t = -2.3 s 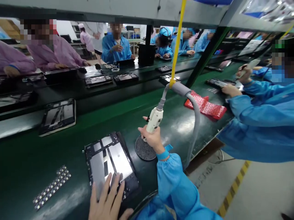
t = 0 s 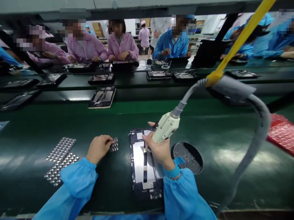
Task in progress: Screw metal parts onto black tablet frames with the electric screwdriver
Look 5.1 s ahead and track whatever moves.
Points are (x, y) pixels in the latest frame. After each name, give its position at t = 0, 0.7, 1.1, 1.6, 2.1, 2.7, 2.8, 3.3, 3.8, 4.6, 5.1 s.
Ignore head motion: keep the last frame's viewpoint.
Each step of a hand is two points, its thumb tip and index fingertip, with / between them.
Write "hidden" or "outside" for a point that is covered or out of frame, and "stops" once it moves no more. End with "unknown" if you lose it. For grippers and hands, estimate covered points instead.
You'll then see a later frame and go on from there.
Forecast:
white electric screwdriver: (165, 129) (148, 128) (146, 127) (142, 129) (139, 129) (136, 132) (136, 133) (137, 134) (201, 129) (195, 132) (163, 124)
short strip of metal parts: (113, 145) (106, 147) stops
left hand: (113, 140)/(113, 141) (128, 151)/(128, 151) (132, 147)/(132, 148) (129, 148)/(132, 149) (131, 148)/(132, 147) (130, 147)/(128, 149) (129, 147)/(128, 149) (130, 147)/(129, 148) (135, 149)/(131, 145) (135, 147)/(130, 146) (142, 153)/(142, 145)
right hand: (143, 135)/(150, 122) (132, 135)/(135, 126) (127, 134)/(133, 122) (122, 136)/(129, 125) (120, 137)/(127, 125) (118, 141)/(122, 131) (118, 142)/(121, 130) (119, 142)/(121, 137) (172, 133)/(179, 125) (175, 134)/(181, 126) (141, 130)/(147, 118)

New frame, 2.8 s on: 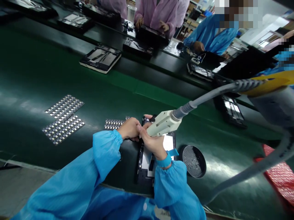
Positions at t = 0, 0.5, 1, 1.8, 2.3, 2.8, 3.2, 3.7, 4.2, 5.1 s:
white electric screwdriver: (163, 124) (163, 125) (245, 150) (220, 145) (206, 129) (175, 117) (169, 116) (170, 117) (170, 118) (173, 122)
left hand: (141, 133)/(141, 134) (142, 133)/(141, 134) (150, 138)/(142, 131) (148, 136)/(139, 131) (157, 145)/(160, 137) (150, 144)/(153, 133) (148, 150)/(151, 130) (148, 150)/(151, 131) (148, 150)/(147, 125) (147, 151)/(147, 125)
right hand: (139, 126)/(145, 115) (139, 127)/(142, 121) (206, 140)/(215, 134) (198, 139)/(206, 133) (176, 125)/(185, 113) (153, 118)/(161, 107) (148, 118)/(155, 107) (148, 118)/(152, 112) (147, 120)/(153, 111) (147, 121)/(154, 113)

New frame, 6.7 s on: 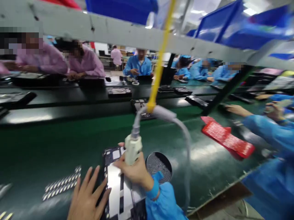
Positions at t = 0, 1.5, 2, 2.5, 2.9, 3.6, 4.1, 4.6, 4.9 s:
white electric screwdriver: (133, 150) hidden hidden (152, 140) (145, 143) (140, 145) (151, 139) (172, 140) (168, 142)
black tablet frame: (123, 186) (79, 111) stops
black tablet frame: (142, 107) (139, 107) (132, 129) (120, 171) (124, 181) stops
short strip of metal parts: (62, 185) (62, 185) (62, 185) (62, 185) (78, 169) (71, 174) (64, 179) stops
left hand: (107, 191)/(111, 178) (131, 116)/(133, 111) unknown

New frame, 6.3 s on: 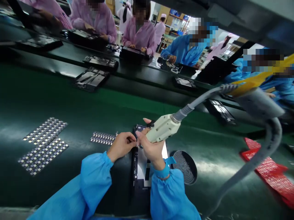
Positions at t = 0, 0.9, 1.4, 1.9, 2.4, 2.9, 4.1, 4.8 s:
white electric screwdriver: (162, 130) (155, 127) (153, 130) (165, 134) (214, 152) (205, 150) (219, 145) (172, 132)
left hand: (137, 141)/(136, 141) (134, 143)/(136, 140) (137, 142)/(135, 140) (138, 144)/(134, 140) (140, 144)/(131, 137) (141, 153)/(130, 156) (144, 152)/(141, 151) (144, 157)/(142, 149)
right hand: (137, 132)/(145, 117) (132, 131)/(138, 121) (131, 133)/(133, 128) (139, 134)/(147, 120) (189, 144)/(195, 138) (183, 146)/(184, 143) (184, 139)/(193, 129) (143, 134)/(153, 119)

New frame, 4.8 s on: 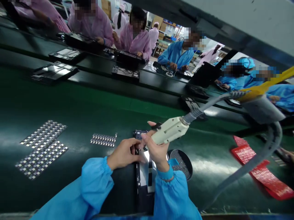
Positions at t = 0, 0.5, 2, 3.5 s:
white electric screwdriver: (169, 131) (159, 130) (154, 129) (148, 134)
left hand: (144, 156)/(141, 149) (137, 142)/(135, 144) (135, 143)/(135, 145) (134, 146)/(133, 146)
right hand: (143, 133)/(151, 120) (138, 132)/(145, 121) (133, 132)/(139, 121) (132, 138)/(137, 139)

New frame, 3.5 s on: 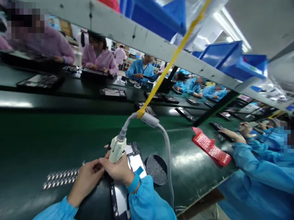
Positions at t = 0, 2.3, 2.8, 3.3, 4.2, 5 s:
white electric screwdriver: (117, 150) (147, 142) (148, 142) (148, 143) (147, 143) (142, 145)
short strip of metal parts: (63, 177) (63, 177) (76, 168) (59, 187) (55, 185) hidden
right hand: (100, 160)/(105, 159) (133, 147)/(135, 143) (135, 146)/(137, 140) (134, 147)/(136, 147) (134, 147)/(136, 145) (131, 150)/(132, 146)

